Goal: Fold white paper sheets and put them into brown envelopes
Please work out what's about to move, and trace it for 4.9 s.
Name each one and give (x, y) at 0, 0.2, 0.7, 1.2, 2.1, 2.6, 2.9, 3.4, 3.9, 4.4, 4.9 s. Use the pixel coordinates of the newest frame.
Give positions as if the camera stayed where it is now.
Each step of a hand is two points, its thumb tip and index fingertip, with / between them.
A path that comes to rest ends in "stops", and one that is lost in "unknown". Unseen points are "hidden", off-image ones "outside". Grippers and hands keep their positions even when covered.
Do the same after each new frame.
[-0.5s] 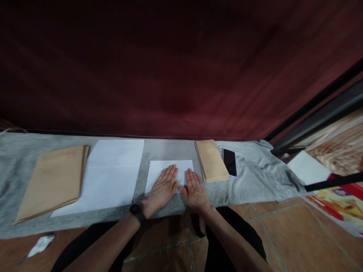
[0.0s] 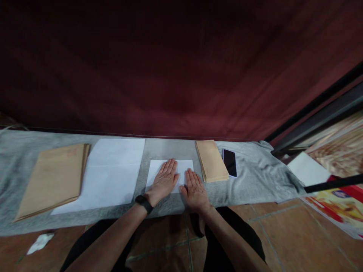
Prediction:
left hand: (177, 175)/(177, 163) (178, 178)/(178, 165) (178, 197)/(181, 181) (173, 215)/(180, 196) (173, 192)/(176, 177) (172, 175)/(166, 162) (168, 176)/(159, 163) (167, 177)/(157, 164) (166, 178)/(157, 165) (158, 182)/(156, 168) (161, 185)/(166, 171)
right hand: (182, 187)/(187, 173) (183, 187)/(187, 173) (185, 181)/(186, 170) (171, 183)/(169, 173) (180, 173)/(187, 162) (181, 173)/(189, 163) (183, 174)/(191, 163) (175, 187)/(177, 172) (182, 187)/(184, 173) (186, 186)/(189, 173) (188, 186)/(190, 173)

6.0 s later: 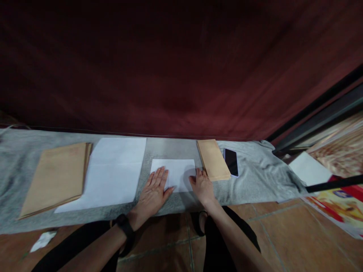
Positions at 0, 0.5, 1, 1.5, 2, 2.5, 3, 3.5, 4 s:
folded white paper sheet: (173, 175) (173, 171) (172, 169) (172, 167) (172, 174) stops
left hand: (172, 188)/(168, 172) (178, 190)/(177, 172) unknown
right hand: (192, 177)/(196, 170) (191, 168)/(190, 171) (187, 168)/(182, 171) (187, 173)/(187, 168) (190, 178)/(187, 173) (190, 175)/(188, 167) (191, 173)/(193, 163) (172, 175)/(172, 167) (174, 177)/(173, 166)

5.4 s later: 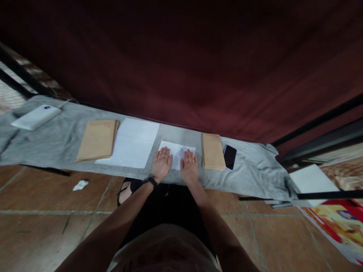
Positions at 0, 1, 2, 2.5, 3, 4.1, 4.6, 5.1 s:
left hand: (170, 157)/(169, 150) (161, 154)/(160, 145) (173, 154)/(173, 147) (173, 155)/(170, 145) (174, 165)/(172, 153) (174, 171)/(174, 160) (177, 161)/(179, 152) (171, 157)/(172, 148)
right hand: (182, 161)/(185, 153) (180, 159)/(182, 151) (178, 155)/(178, 148) (181, 154)/(188, 147) (180, 162)/(186, 153) (180, 171)/(183, 161) (182, 163)/(182, 156) (182, 156)/(187, 148)

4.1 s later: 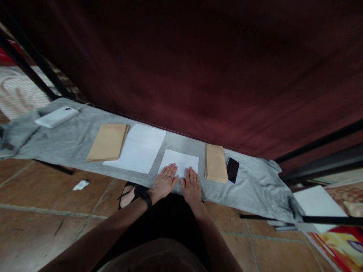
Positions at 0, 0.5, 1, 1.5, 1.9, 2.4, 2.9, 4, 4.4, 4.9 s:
folded white paper sheet: (179, 165) (179, 165) (179, 166) (176, 164) (179, 170) (181, 157) (179, 165) (179, 167) (181, 165) (181, 164)
left hand: (177, 179)/(178, 169) (181, 170)/(183, 161) (176, 165)/(177, 156) (175, 158)/(177, 154) (173, 160)/(172, 158) (172, 159)/(168, 160) unknown
right hand: (183, 180)/(187, 170) (185, 172)/(186, 165) (185, 165)/(192, 157) (189, 165)/(194, 158) (190, 186)/(191, 176) (194, 184)/(194, 171) (190, 188)/(182, 178) (189, 184)/(185, 181) (191, 177)/(189, 179) (191, 173)/(192, 173)

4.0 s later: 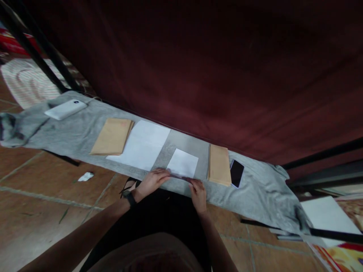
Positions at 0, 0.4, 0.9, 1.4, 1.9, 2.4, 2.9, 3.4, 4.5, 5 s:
left hand: (169, 178)/(171, 177) (171, 168)/(168, 172) (172, 164)/(171, 166) (169, 166)/(171, 159) (171, 165)/(171, 158) (174, 160)/(172, 155) (176, 156)/(174, 153) (174, 160)/(174, 157) (189, 168)/(189, 160) (183, 169)/(184, 159)
right hand: (190, 184)/(186, 181) (193, 177)/(191, 179) (193, 173)/(194, 173) (193, 172)/(195, 173) (195, 169)/(196, 171) (195, 165)/(198, 167) (197, 161)/(200, 163) (197, 164)/(200, 164) (181, 170)/(183, 160) (186, 170)/(189, 161)

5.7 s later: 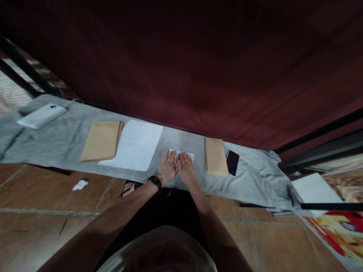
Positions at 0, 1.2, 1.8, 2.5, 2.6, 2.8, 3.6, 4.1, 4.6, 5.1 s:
left hand: (179, 166)/(180, 156) (184, 163)/(183, 154) (177, 163)/(177, 153) (189, 179)/(191, 168) (189, 180)/(191, 168) (182, 178)/(182, 165) (187, 164)/(188, 154) (176, 170)/(175, 158) (185, 166)/(182, 156) (176, 167)/(174, 156)
right hand: (180, 163)/(181, 155) (188, 164)/(191, 155) (178, 167)/(182, 159) (190, 179)/(190, 169) (190, 180)/(190, 170) (190, 180)/(190, 170) (190, 180)/(190, 170) (182, 167)/(183, 159) (184, 165)/(188, 155) (190, 166)/(193, 158)

